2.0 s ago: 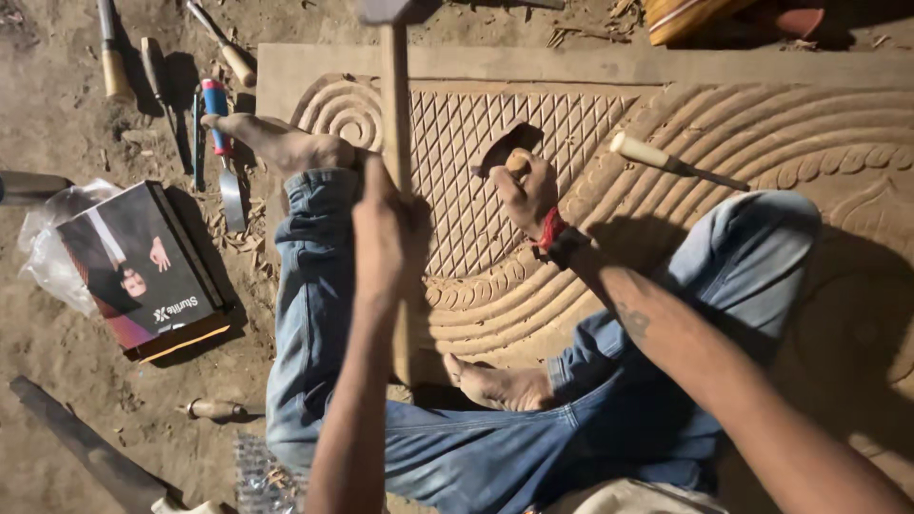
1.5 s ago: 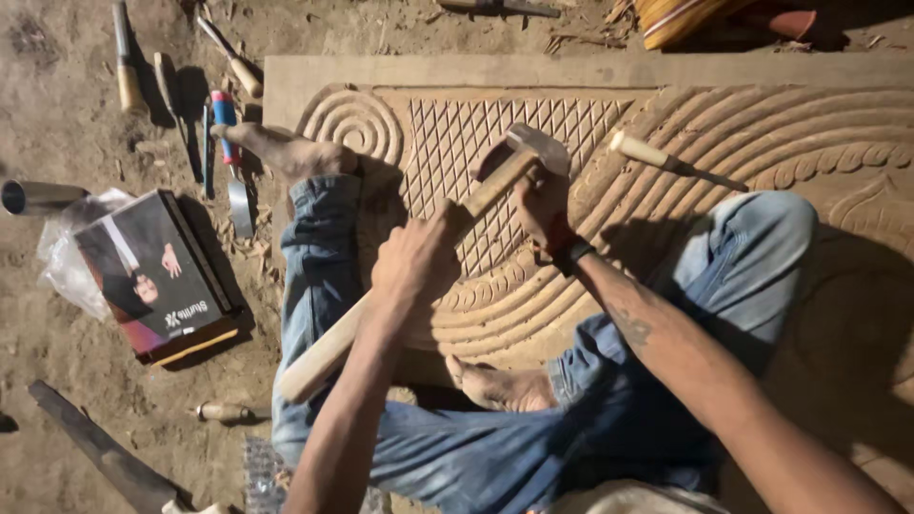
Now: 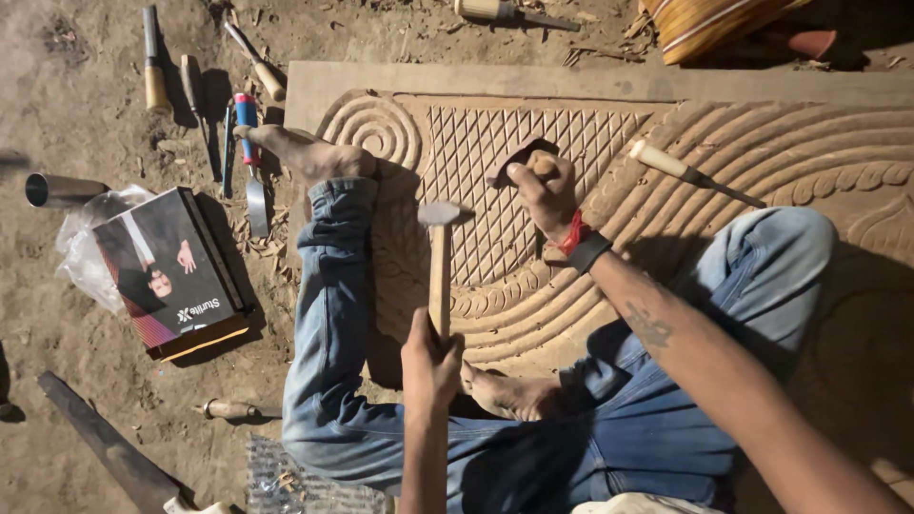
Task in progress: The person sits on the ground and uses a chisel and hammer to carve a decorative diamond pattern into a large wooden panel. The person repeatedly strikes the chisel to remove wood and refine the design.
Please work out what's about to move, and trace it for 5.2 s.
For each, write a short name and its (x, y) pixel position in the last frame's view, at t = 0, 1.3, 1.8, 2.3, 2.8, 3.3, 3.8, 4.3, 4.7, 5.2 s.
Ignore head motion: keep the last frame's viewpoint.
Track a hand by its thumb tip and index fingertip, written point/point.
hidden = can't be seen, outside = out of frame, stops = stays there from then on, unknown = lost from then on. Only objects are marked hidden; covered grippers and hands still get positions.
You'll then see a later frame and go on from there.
long wooden-handled hammer: (438, 303) (409, 249) (413, 225) (432, 225) (474, 350) (487, 379) (486, 380) (345, 284) (365, 242) (437, 249)
carving chisel with brown wooden handle: (543, 180) (504, 201) (509, 194) (516, 193) (552, 174) (531, 186) (528, 184) (491, 191) (494, 187) (511, 194)
left hand: (456, 335)/(442, 319) (421, 264)/(408, 256) (423, 246)/(413, 240) (440, 254)/(434, 237) (492, 357)/(480, 339) (505, 398)/(489, 374) (505, 398)/(489, 376) (396, 313)/(381, 295) (400, 280)/(391, 259) (430, 267)/(423, 253)
right hand: (516, 165)/(537, 186) (479, 196)/(487, 195) (499, 185)/(493, 186) (494, 187)/(504, 193) (524, 158)/(539, 176) (499, 183)/(517, 195) (497, 183)/(517, 188) (470, 198)/(487, 204) (475, 194)/(492, 197) (489, 190)/(496, 193)

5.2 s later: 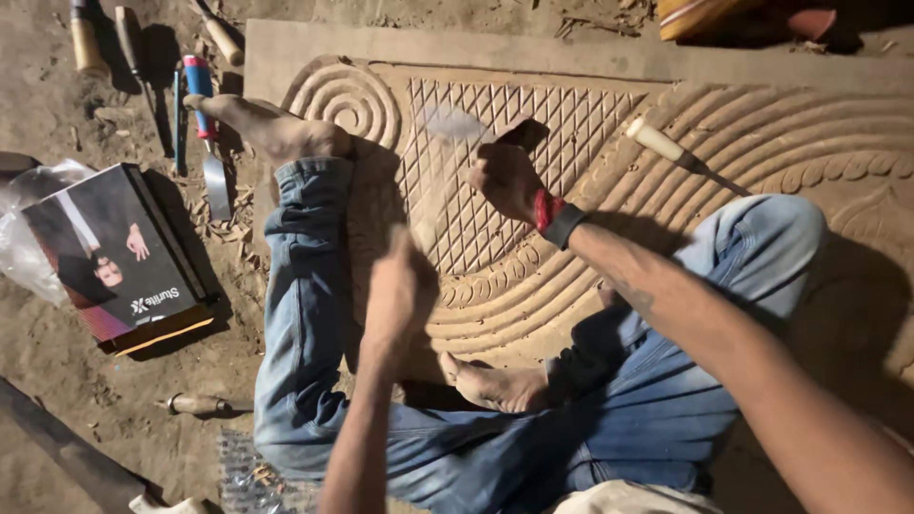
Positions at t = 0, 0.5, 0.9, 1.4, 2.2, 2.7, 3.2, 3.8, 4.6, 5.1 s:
long wooden-handled hammer: (421, 236) (404, 215) (401, 185) (429, 179) (465, 212) (448, 261) (424, 331) (345, 199) (436, 227) (457, 360)
carving chisel with brown wooden handle: (496, 174) (509, 167) (516, 161) (533, 163) (559, 177) (574, 160) (544, 161) (489, 173) (516, 171) (546, 150)
left hand: (414, 254)/(406, 240) (407, 230)/(402, 220) (410, 231)/(402, 221) (439, 220)/(429, 206) (463, 229)/(458, 199) (462, 287)/(446, 275) (445, 349)/(434, 330) (385, 256)/(376, 240) (436, 237)/(433, 222) (478, 363)/(459, 355)
right hand: (473, 170)/(480, 173) (484, 157)/(492, 157) (495, 154)/(497, 156) (511, 153)/(523, 167) (542, 145)/(544, 153) (550, 126)/(564, 152) (516, 144)/(534, 163) (468, 172)/(476, 177) (500, 153)/(506, 160) (512, 133)/(532, 153)

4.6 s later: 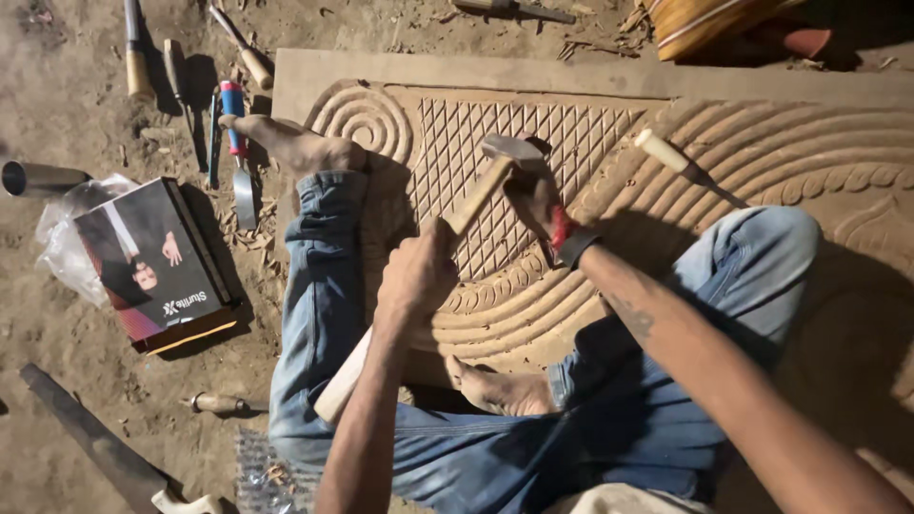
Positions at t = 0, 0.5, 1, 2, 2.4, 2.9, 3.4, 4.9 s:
long wooden-handled hammer: (444, 237) (463, 368) (471, 376) (408, 237) (415, 236) (408, 251) (408, 234) (460, 214)
carving chisel with brown wooden handle: (524, 186) (552, 164) (541, 165) (492, 180) (503, 187) (515, 159) (499, 172) (552, 169)
left hand: (444, 246)/(441, 232) (484, 373)/(465, 364) (487, 400)/(458, 367) (424, 251)/(411, 244) (425, 259)/(414, 248) (434, 267)/(422, 259) (420, 256)/(415, 239) (446, 217)/(443, 192)
right hand: (509, 168)/(515, 175) (518, 148)/(538, 167) (507, 152)/(520, 170) (470, 177)/(481, 183) (493, 176)/(493, 177) (487, 154)/(500, 165) (472, 185)/(473, 178) (522, 152)/(526, 153)

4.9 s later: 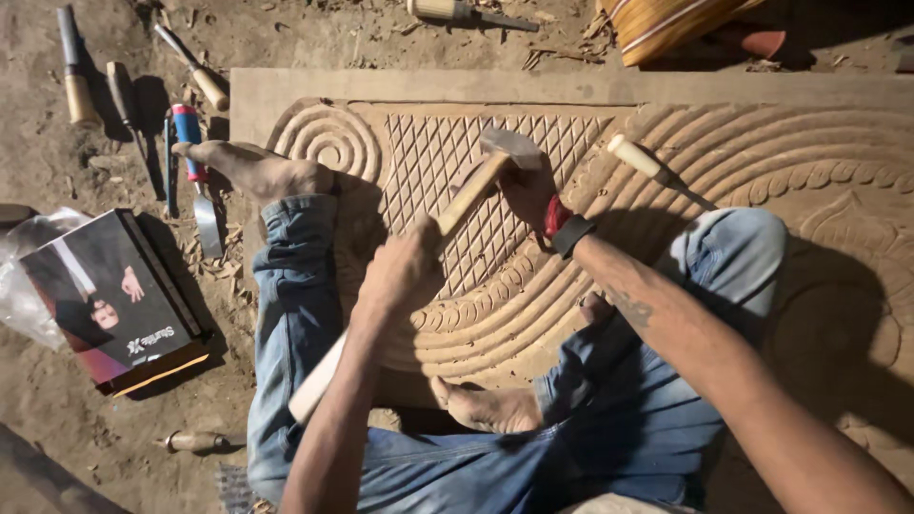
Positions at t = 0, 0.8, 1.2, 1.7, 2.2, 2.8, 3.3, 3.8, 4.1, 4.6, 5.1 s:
long wooden-handled hammer: (433, 236) (447, 226) (441, 200) (462, 218) (481, 236) (447, 378) (448, 381) (384, 307) (406, 250) (414, 257) (396, 215)
carving chisel with brown wooden handle: (521, 183) (544, 181) (542, 177) (547, 182) (559, 194) (519, 176) (513, 179) (488, 186) (488, 186) (499, 192) (509, 184)
left hand: (418, 239)/(413, 215) (449, 237)/(451, 206) (441, 227)/(440, 198) (456, 239)/(455, 195) (475, 239)/(483, 203) (463, 390)/(445, 380) (461, 394)/(445, 386) (408, 345)/(395, 323) (401, 267)/(393, 255) (414, 261)/(408, 242) (392, 236)/(394, 210)
right hand: (491, 169)/(495, 168) (519, 158)/(526, 163) (518, 158)/(527, 171) (531, 148)/(531, 157) (552, 167)/(555, 178) (486, 162)/(503, 180) (480, 166)/(499, 183) (459, 192)/(473, 197) (462, 202)/(462, 195) (470, 190)/(475, 195) (485, 173)/(499, 181)

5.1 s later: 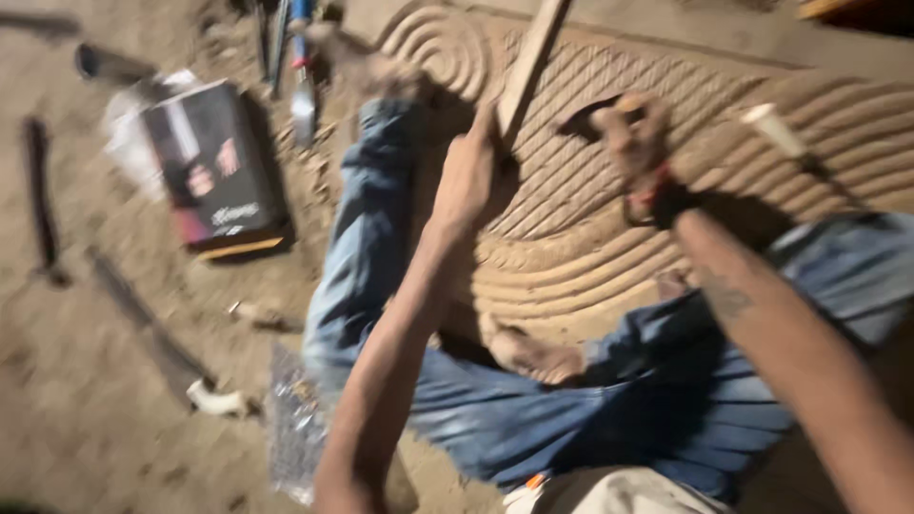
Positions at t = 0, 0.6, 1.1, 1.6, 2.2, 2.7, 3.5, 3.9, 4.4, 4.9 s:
long wooden-handled hammer: (503, 131) (530, 134) (505, 226) (496, 320) (479, 270) (484, 124) (518, 164) (533, 135) (552, 171) (499, 328)
carving chisel with brown wooden handle: (630, 128) (634, 131) (719, 143) (639, 130) (596, 168) (614, 131) (624, 130) (627, 119) (652, 163) (659, 113)
left hand: (493, 152)/(501, 126) (526, 170)/(521, 148) (514, 246)/(508, 222) (509, 337)/(487, 323) (500, 290)/(478, 281) (501, 171)/(495, 150) (519, 167)/(521, 156) (531, 154)/(533, 139) (547, 190)/(550, 171) (508, 345)/(486, 322)
right hand: (607, 109)/(619, 123) (612, 117)/(623, 136) (728, 89)/(725, 117) (609, 100)/(628, 124) (574, 149)/(592, 161) (589, 128)/(594, 136) (602, 111)/(598, 110) (608, 107)/(614, 119) (677, 95)/(677, 121) (625, 89)/(640, 116)

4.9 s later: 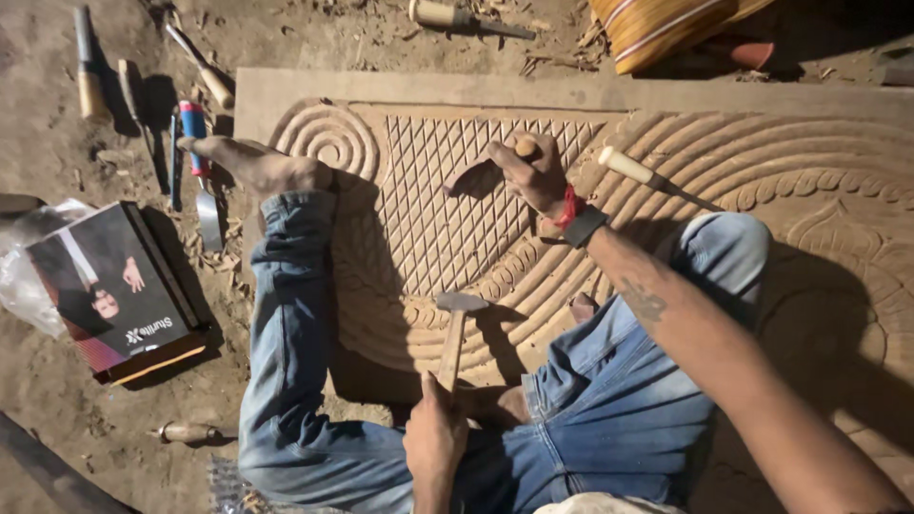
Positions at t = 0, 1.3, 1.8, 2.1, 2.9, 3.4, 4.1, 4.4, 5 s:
long wooden-handled hammer: (446, 385) (447, 386) (413, 253) (394, 225) (423, 224) (433, 166) (465, 185) (469, 186) (471, 198)
carving chisel with brown wooden handle: (528, 163) (487, 179) (484, 188) (489, 174) (514, 174) (534, 164) (554, 161) (556, 163) (590, 168)
left hand: (458, 400)/(432, 383) (462, 410)/(442, 393) (420, 268)/(413, 238) (407, 238)/(401, 223) (421, 225)/(420, 212) (445, 192)/(439, 168) (465, 192)/(465, 177) (465, 210)/(465, 174) (470, 228)/(468, 175)
right hand: (495, 149)/(515, 168) (463, 174)/(477, 182) (459, 184)/(467, 183) (468, 175)/(481, 177) (492, 159)/(493, 160) (513, 154)/(523, 168) (540, 138)/(544, 150) (541, 146)/(546, 157) (598, 120)/(603, 143)

